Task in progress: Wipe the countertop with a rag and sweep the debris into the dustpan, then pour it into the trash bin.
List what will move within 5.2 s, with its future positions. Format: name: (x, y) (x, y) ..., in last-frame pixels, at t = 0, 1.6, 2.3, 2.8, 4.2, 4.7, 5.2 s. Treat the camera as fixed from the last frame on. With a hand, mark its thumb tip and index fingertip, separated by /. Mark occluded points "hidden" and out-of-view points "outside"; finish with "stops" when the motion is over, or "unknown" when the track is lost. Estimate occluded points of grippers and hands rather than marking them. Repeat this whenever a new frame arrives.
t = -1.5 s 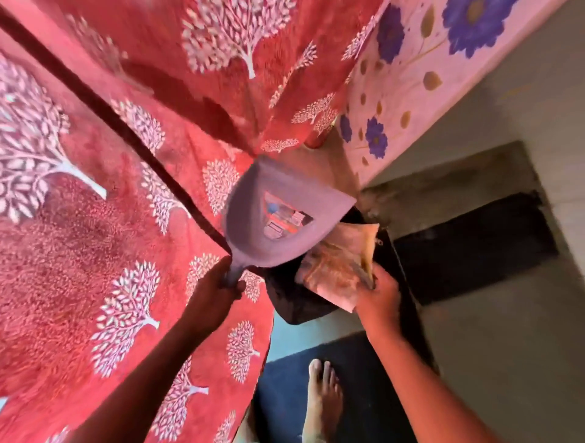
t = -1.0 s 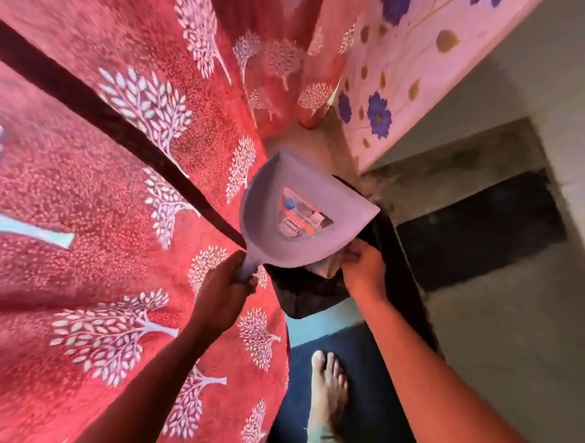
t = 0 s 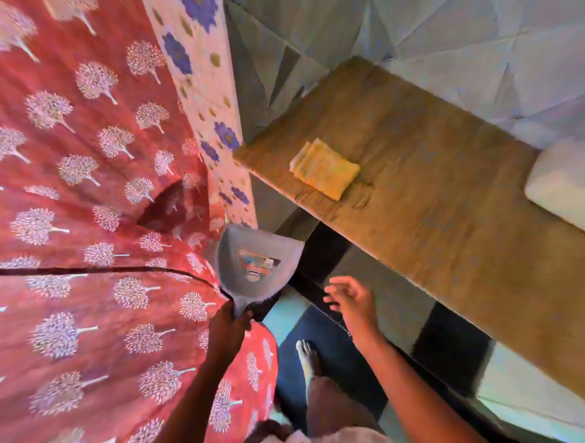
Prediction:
grey plastic dustpan: (255, 267) (313, 237) (325, 248) (323, 271) (391, 293) (414, 308) (429, 318)
yellow rag: (324, 169) (395, 161) (430, 158) (308, 245) (490, 192) (450, 264) (485, 232)
left hand: (248, 314)/(245, 319) (306, 261)/(292, 261) (310, 278)/(298, 283) (313, 290)/(304, 292) (389, 328)/(376, 328) (412, 351)/(404, 350) (420, 359)/(423, 360)
right hand: (332, 290)/(329, 286) (410, 172)/(410, 156) (448, 175)/(444, 158) (345, 244)/(328, 231) (509, 209)/(500, 197) (513, 270)/(484, 253) (525, 261)/(515, 242)

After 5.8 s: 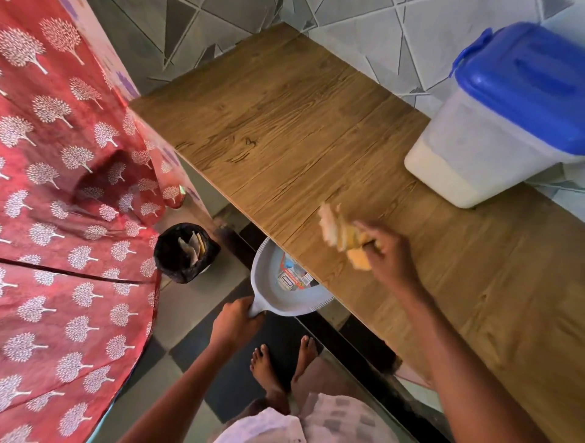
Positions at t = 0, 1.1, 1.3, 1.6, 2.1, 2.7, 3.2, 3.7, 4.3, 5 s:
grey plastic dustpan: (286, 281) (318, 310) (321, 312) (321, 314) (331, 321) (339, 342) (352, 346) (361, 359) (382, 377) (386, 380)
yellow rag: (344, 236) (426, 226) (447, 215) (372, 250) (457, 243) (371, 306) (501, 265) (413, 315) (521, 287) (484, 312)
left hand: (262, 312)/(256, 313) (306, 351)/(302, 355) (308, 354)/(306, 360) (307, 356)/(304, 361) (315, 363)/(315, 369) (324, 382)/(323, 392) (337, 393)/(331, 400) (343, 409)/(340, 421) (370, 429)/(366, 437) (378, 433)/(380, 442)
right hand: (371, 243)/(357, 223) (451, 244)/(440, 220) (454, 238)/(456, 221) (391, 276)/(382, 254) (475, 271)/(476, 241) (383, 334)/(373, 310) (517, 296)/(519, 268) (411, 345)/(409, 324) (529, 312)/(527, 285) (471, 329)/(472, 309)

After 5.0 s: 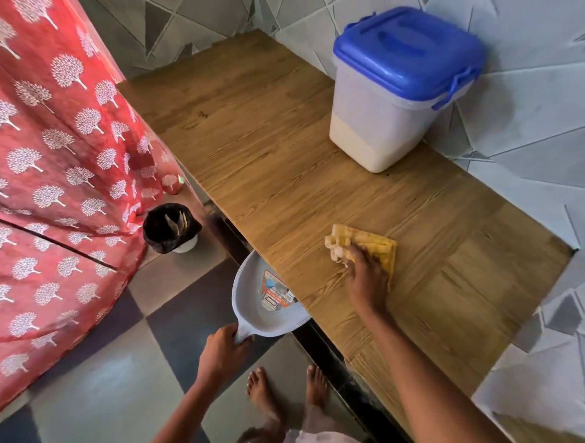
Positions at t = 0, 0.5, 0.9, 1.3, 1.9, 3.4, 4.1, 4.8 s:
grey plastic dustpan: (267, 300) (275, 302) (281, 307) (288, 314) (291, 318) (169, 279) (109, 203) (140, 210)
yellow rag: (362, 249) (346, 254) (448, 245) (317, 286) (345, 294) (206, 260) (144, 179) (164, 204)
left hand: (250, 340)/(247, 345) (259, 339)/(254, 344) (267, 343)/(261, 349) (270, 353)/(268, 362) (272, 355)/(266, 357) (143, 327)/(141, 334) (98, 227)/(95, 234) (133, 228)/(133, 224)
right hand: (350, 265)/(351, 247) (369, 245)/(365, 238) (441, 262)/(444, 243) (338, 297)/(336, 277) (347, 313)/(348, 289) (214, 239)/(217, 227) (149, 163)/(151, 162) (169, 194)/(171, 191)

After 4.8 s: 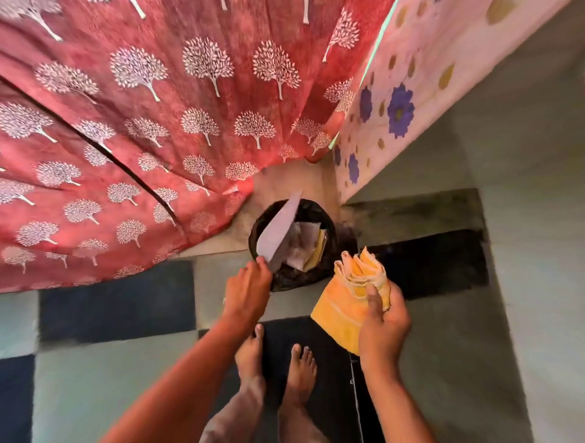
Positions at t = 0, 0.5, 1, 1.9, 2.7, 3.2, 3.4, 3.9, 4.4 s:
grey plastic dustpan: (278, 233) (303, 232) (298, 240) stops
yellow rag: (350, 300) (350, 282) (342, 282) (361, 282) hidden outside outside outside outside
left hand: (256, 278)/(258, 262) (271, 262)/(264, 257) (263, 260)/(258, 252) (353, 260)/(370, 262) unknown
right hand: (372, 287)/(376, 274) (372, 271)/(374, 263) (360, 274)/(361, 267) (407, 288)/(384, 257) unknown

